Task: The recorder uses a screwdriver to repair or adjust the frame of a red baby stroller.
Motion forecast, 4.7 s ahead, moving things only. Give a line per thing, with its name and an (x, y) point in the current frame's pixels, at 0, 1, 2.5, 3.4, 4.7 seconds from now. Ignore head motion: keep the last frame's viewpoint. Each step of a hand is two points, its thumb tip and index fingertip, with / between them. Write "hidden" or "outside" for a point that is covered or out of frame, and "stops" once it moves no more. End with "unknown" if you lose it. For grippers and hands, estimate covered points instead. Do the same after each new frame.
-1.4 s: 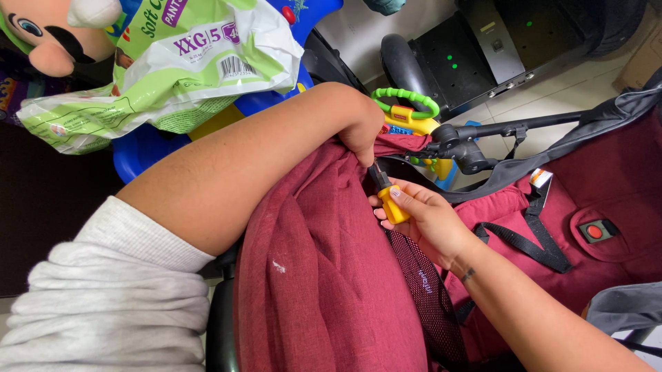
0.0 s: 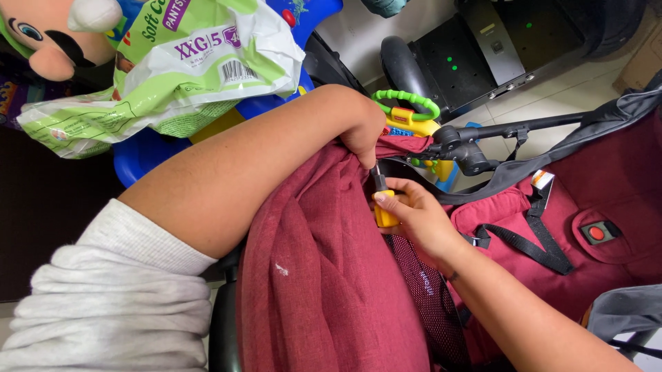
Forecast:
yellow-handled screwdriver: (383, 200) (381, 202) (445, 209) (627, 328) outside
red baby stroller: (465, 263) (467, 265) (482, 260) (551, 311) (582, 293)
left hand: (364, 172)/(354, 146) (364, 172)/(354, 148) (367, 172)/(373, 140) outside outside
right hand: (381, 196)/(377, 187) (371, 206)/(376, 186) (417, 216)/(422, 208) (572, 322)/(587, 319) (651, 337)/(643, 320)

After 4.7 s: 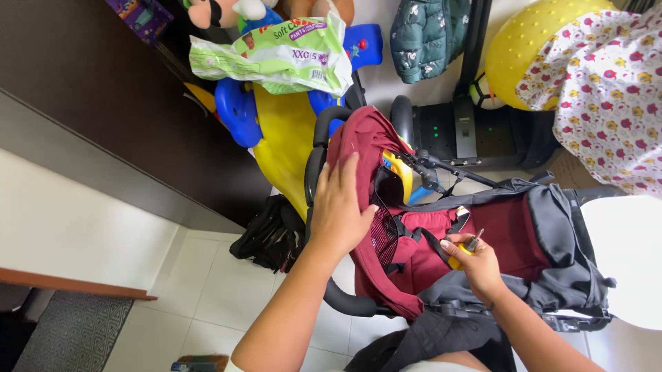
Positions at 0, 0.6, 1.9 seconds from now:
yellow-handled screwdriver: (464, 250) (497, 240) (548, 251)
left hand: (376, 208)/(354, 152) (388, 188)/(387, 187) (378, 159)/(370, 158)
right hand: (446, 245)/(447, 242) (477, 235)/(479, 233) (529, 245)/(525, 245)

